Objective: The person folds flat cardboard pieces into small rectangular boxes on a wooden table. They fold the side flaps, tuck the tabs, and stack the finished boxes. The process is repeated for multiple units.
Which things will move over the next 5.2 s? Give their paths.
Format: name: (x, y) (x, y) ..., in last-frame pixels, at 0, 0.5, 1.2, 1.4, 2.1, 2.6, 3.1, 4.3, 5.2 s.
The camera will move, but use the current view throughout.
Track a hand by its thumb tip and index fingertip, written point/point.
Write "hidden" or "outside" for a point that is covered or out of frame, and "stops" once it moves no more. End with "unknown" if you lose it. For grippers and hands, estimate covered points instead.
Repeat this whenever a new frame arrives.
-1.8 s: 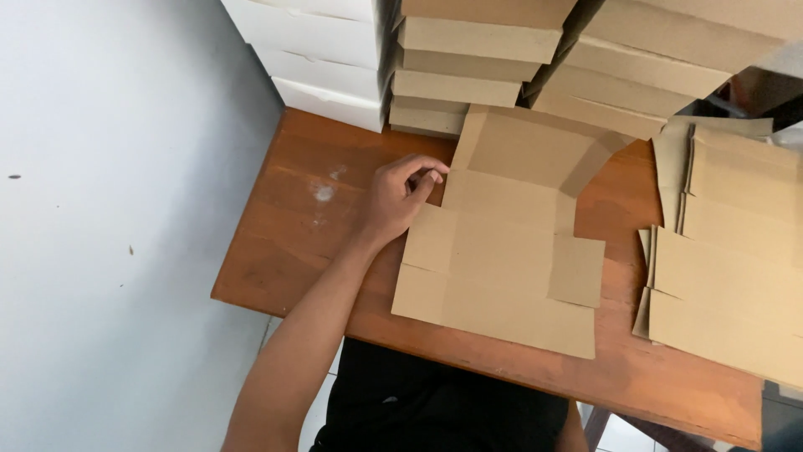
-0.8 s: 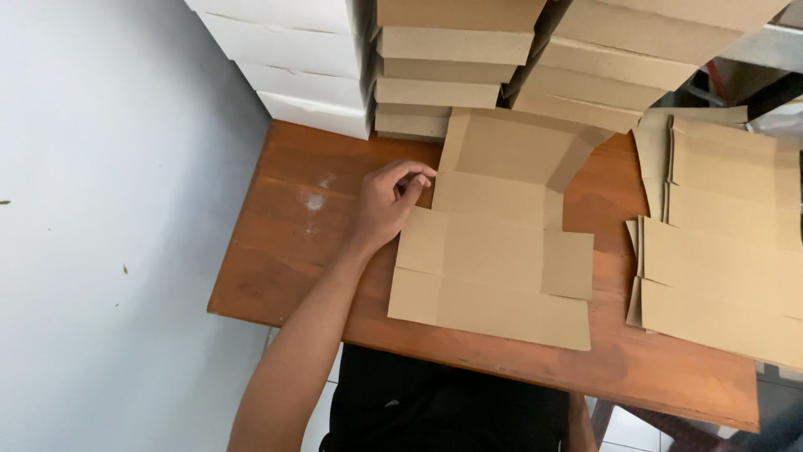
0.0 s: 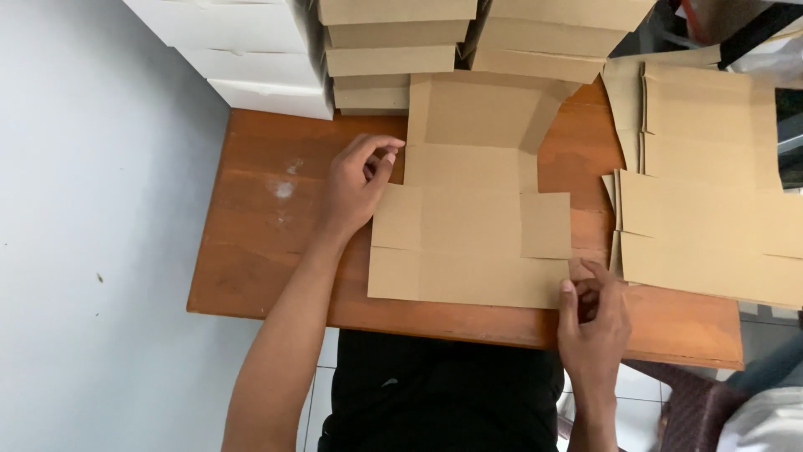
left hand: (390, 155)/(403, 147) (457, 313)/(464, 263) (441, 231)/(454, 199) (431, 238)/(455, 212) (445, 243)/(448, 200) (463, 257)/(469, 214) (413, 246)/(415, 202) (426, 256)/(420, 210) (407, 274)/(408, 235)
right hand: (570, 283)/(582, 264) (516, 312)/(548, 269) (526, 241)/(539, 217) (501, 249)/(494, 227) (501, 263)/(512, 221) (469, 258)/(463, 216) (488, 277)/(500, 232) (498, 265)/(516, 221) (526, 273)/(551, 244)

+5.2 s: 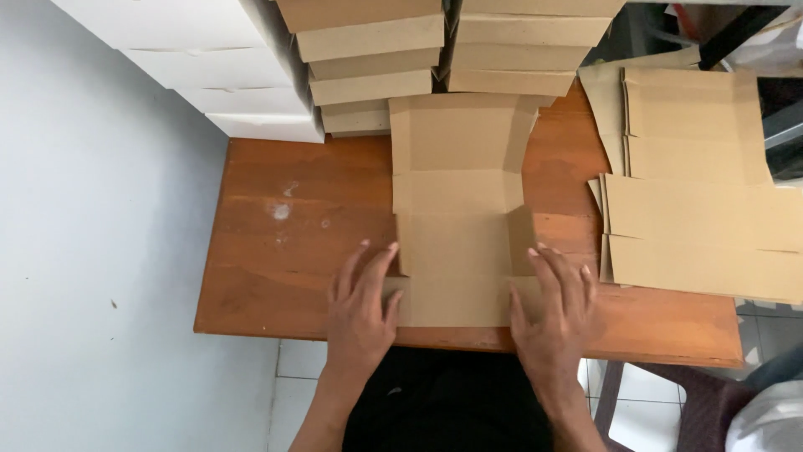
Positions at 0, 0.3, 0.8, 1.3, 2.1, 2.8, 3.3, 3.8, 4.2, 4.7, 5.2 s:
flat brown cardboard box blank: (459, 216) (457, 215) (456, 213) (455, 213) (455, 223) (456, 224) (458, 229) (455, 225) (454, 223) (454, 227) (454, 234)
left hand: (395, 289)/(394, 252) (432, 285)/(440, 255) (444, 273)/(445, 228) (462, 336)/(447, 281) (402, 314)/(379, 277) (410, 342)/(411, 298) (394, 268)/(395, 244) (389, 273)/(408, 258) (506, 335)/(514, 283) (413, 281)/(401, 240) (410, 317)/(414, 311)
right hand: (511, 283)/(531, 254) (465, 292)/(466, 262) (459, 300)/(470, 250) (465, 324)/(476, 273) (498, 310)/(510, 273) (510, 344)/(511, 297) (496, 276)/(509, 242) (487, 303)/(487, 259) (505, 306)/(506, 262) (494, 288)/(511, 247) (489, 361)/(506, 330)

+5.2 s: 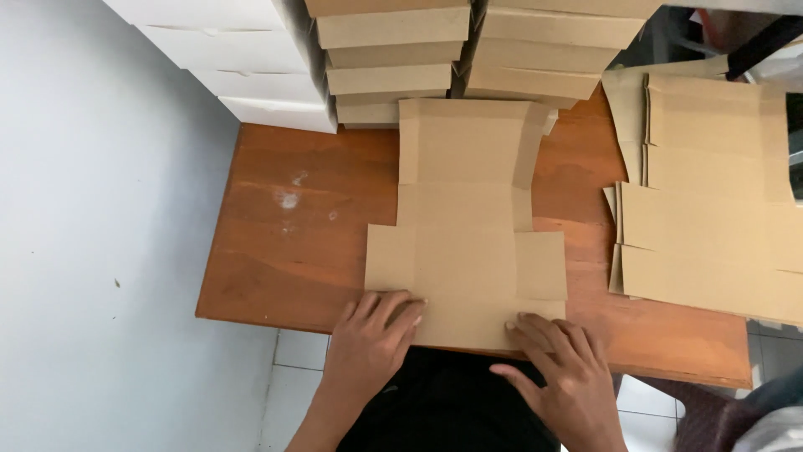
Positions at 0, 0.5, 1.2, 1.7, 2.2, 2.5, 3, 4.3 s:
flat brown cardboard box blank: (465, 230) (468, 267) stops
left hand: (416, 312)/(420, 306) (432, 305)/(436, 288) (435, 297)/(442, 273) (447, 301)/(456, 269) (448, 288)/(457, 251) (456, 335)/(476, 297) (415, 251)/(418, 218) (439, 221)/(453, 197)
right hand: (493, 361)/(512, 330) (499, 331)/(498, 308) (471, 321)/(475, 276) (481, 299)/(489, 249) (472, 320)/(475, 272) (474, 316)/(473, 270) (520, 268)/(523, 253) (490, 238)/(493, 221)

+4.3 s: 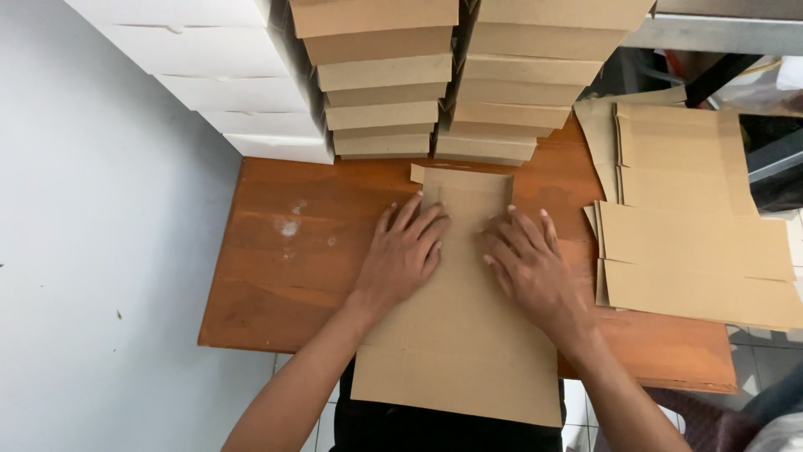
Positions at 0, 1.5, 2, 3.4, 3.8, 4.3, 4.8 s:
flat brown cardboard box blank: (462, 289) (466, 291) (459, 293) (466, 307) (470, 305) (462, 300) (461, 302)
left hand: (434, 244)/(446, 222) (436, 207)/(443, 180) (432, 205)/(442, 179) (420, 203)/(434, 201) (421, 203)/(433, 195) (416, 209)/(434, 207) (431, 213)/(435, 214)
right hand: (482, 259)/(484, 242) (507, 214)/(489, 192) (496, 201)/(491, 188) (503, 207)/(500, 203) (520, 206)/(508, 196) (516, 213)/(502, 210) (462, 238)/(455, 206)

